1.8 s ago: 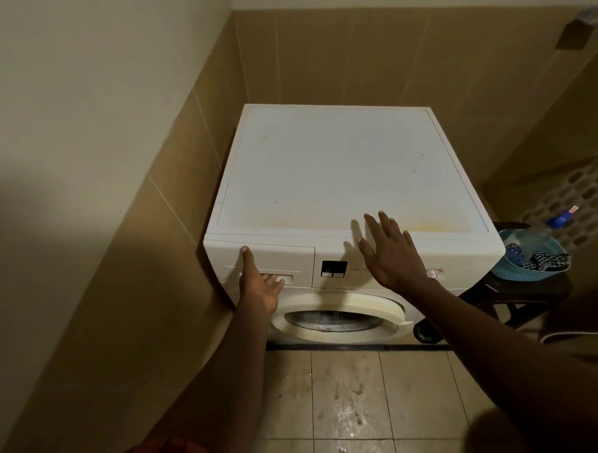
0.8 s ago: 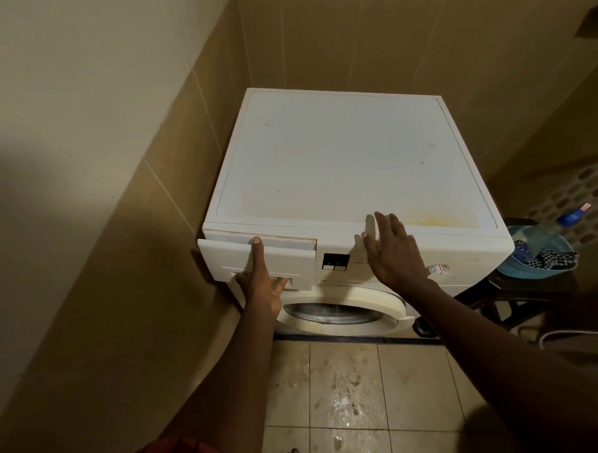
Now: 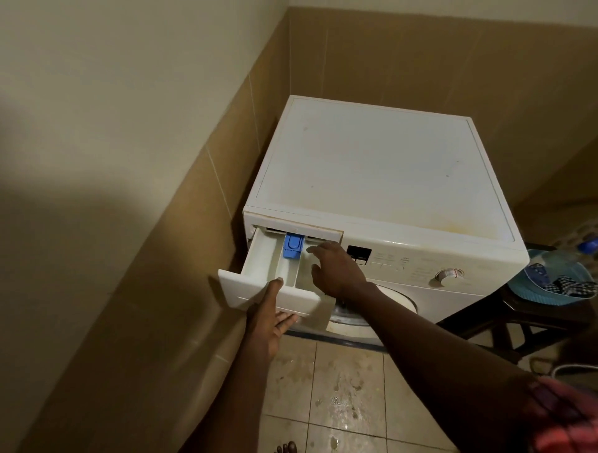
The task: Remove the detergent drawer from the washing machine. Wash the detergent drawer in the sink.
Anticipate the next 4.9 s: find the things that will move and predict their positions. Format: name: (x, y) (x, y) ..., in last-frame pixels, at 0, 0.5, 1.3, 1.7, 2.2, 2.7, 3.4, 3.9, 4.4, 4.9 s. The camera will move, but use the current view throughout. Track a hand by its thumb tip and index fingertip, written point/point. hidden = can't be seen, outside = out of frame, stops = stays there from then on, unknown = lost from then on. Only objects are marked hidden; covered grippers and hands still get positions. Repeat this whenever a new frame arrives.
white detergent drawer with blue insert: (283, 272) (282, 271) (280, 270) (277, 282) (332, 326) outside hidden hidden hidden hidden
left hand: (285, 286)/(271, 293) (286, 286)/(273, 291) (285, 284)/(275, 291) (280, 307)/(278, 309) (320, 362)/(316, 361) outside unknown
right hand: (316, 267)/(309, 247) (306, 270)/(299, 241) (310, 266)/(296, 241) (305, 278)/(292, 253) (374, 314)/(363, 285) outside unknown

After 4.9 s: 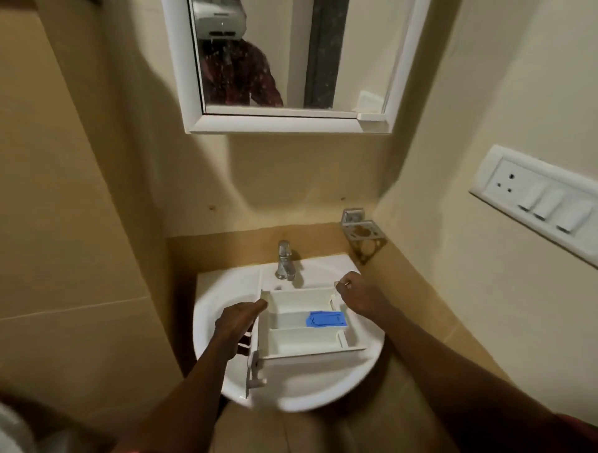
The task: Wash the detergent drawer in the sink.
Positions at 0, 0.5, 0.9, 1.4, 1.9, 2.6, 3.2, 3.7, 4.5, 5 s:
white detergent drawer with blue insert: (299, 324) (301, 316) (311, 307) (318, 297) (314, 308) (310, 309) (304, 312) stops
left hand: (267, 301)/(264, 309) (271, 299)/(267, 306) (276, 301)/(271, 302) (286, 296)/(279, 301) (282, 310)/(278, 307) (280, 311)/(273, 308) (276, 310)/(267, 310) stops
right hand: (337, 282)/(342, 289) (289, 254)/(300, 255) (279, 252)/(291, 255) (295, 244)/(296, 247) (303, 284)/(298, 291) (306, 297)/(308, 296) (284, 308)/(287, 304) (278, 311)/(277, 309) (300, 295)/(303, 292) (298, 293)/(306, 290)

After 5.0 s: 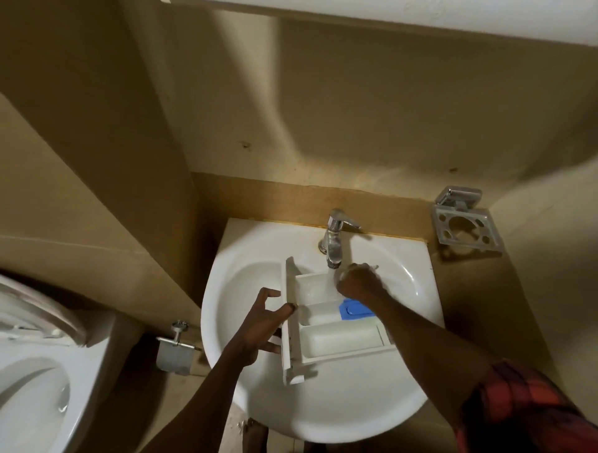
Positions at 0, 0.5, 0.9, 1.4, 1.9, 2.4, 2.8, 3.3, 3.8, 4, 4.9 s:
white detergent drawer with blue insert: (334, 317) (333, 318) (331, 318) (333, 322) (341, 322) (337, 323) (338, 329) (293, 322) (301, 324) (307, 311) (300, 296)
left hand: (295, 305)/(285, 300) (293, 305)/(283, 301) (290, 311)/(280, 298) (301, 309)/(282, 309) (303, 282)/(298, 284) (314, 307)/(313, 303) (315, 308)/(316, 306) (267, 305)/(275, 301) (276, 302)/(275, 296) (279, 290)/(277, 288) (272, 274)/(264, 267)
right hand: (339, 279)/(351, 275) (340, 286)/(346, 282) (362, 276)/(363, 280) (359, 272)/(362, 272) (350, 268)/(353, 269) (337, 278)/(339, 275) (334, 288)/(338, 278) (334, 281)/(340, 278) (335, 301)/(330, 285) (335, 281)/(333, 272) (332, 266)/(349, 258)

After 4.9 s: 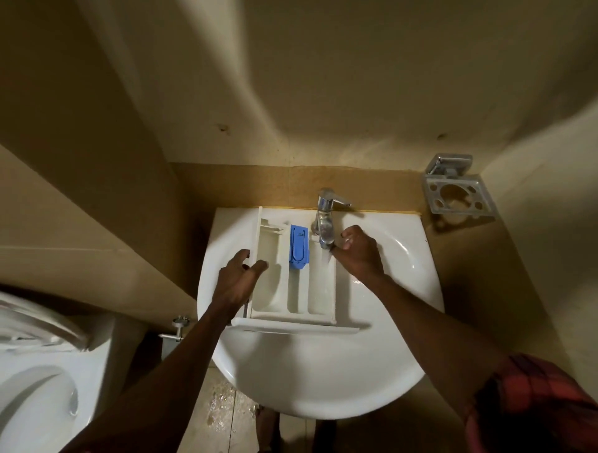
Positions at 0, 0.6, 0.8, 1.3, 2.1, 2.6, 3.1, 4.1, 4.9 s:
white detergent drawer with blue insert: (295, 279) (300, 280) (299, 280) (298, 281) (302, 282) (321, 287) (334, 287) (321, 286) (312, 284)
left hand: (265, 260)/(257, 253) (265, 266)/(262, 260) (264, 268)/(261, 260) (263, 265)/(263, 259) (266, 270)/(265, 264) (281, 261)/(257, 243) (293, 258)/(286, 251) (279, 245)/(270, 240) (277, 240)/(263, 232)
right hand: (325, 246)/(342, 237) (306, 276)/(337, 238) (321, 304)/(336, 252) (329, 248)/(335, 233) (331, 288)/(338, 263) (354, 274)/(351, 261) (364, 265)/(368, 257) (322, 297)/(316, 278) (336, 271)/(326, 270)

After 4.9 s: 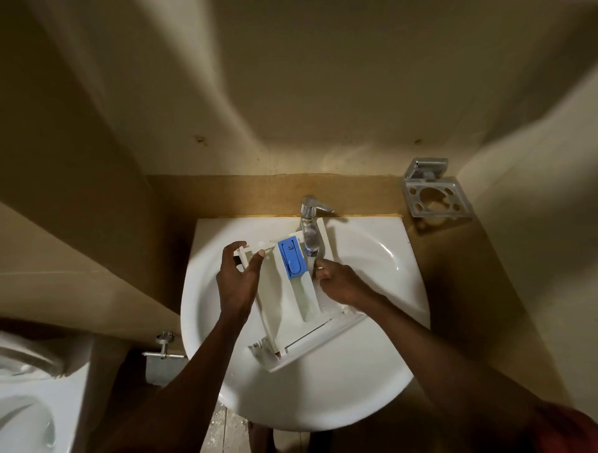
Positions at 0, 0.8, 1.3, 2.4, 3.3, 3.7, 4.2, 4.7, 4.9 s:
white detergent drawer with blue insert: (299, 292) (301, 289) (313, 294) (310, 292) (318, 303) (303, 295) stops
left hand: (261, 250)/(246, 243) (265, 244)/(251, 238) (269, 255)/(257, 260) (264, 251)/(255, 256) (278, 265)/(273, 277) (284, 278)/(269, 281) (279, 272)/(275, 273) (277, 269)/(272, 268) (278, 267)/(269, 267)
right hand: (323, 278)/(312, 277) (305, 299)/(296, 296) (325, 297)/(315, 302) (334, 282)/(327, 275) (353, 278)/(347, 267) (332, 259)/(327, 248) (326, 252)/(330, 240) (318, 331)/(314, 312) (321, 325)/(313, 330)

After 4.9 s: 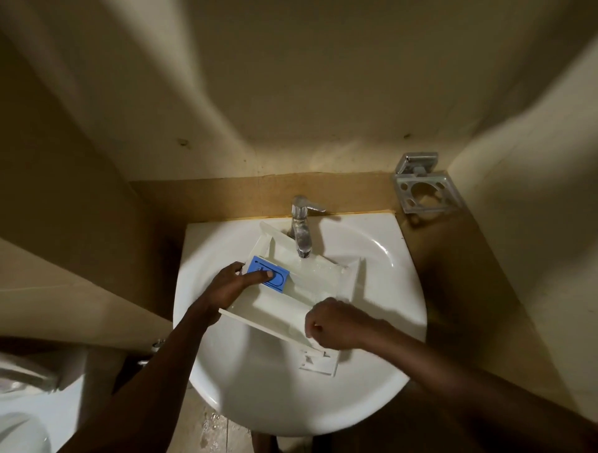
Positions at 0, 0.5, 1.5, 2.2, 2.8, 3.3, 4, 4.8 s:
white detergent drawer with blue insert: (293, 296) (291, 297) (288, 301) (292, 296) (295, 293) (293, 294) (293, 295) (292, 313)
left hand: (271, 270)/(262, 271) (272, 273)/(266, 270) (263, 283)/(263, 277) (274, 276)/(272, 273) (274, 270)/(270, 268) (271, 272)/(263, 271) (272, 273)/(261, 271) (253, 274)/(256, 296)
right hand: (317, 326)/(309, 332) (318, 274)/(302, 271) (331, 267)/(338, 258) (332, 266)/(318, 263) (314, 303)/(305, 299) (314, 309)/(296, 298) (314, 313)/(317, 311) (341, 292)/(335, 278)

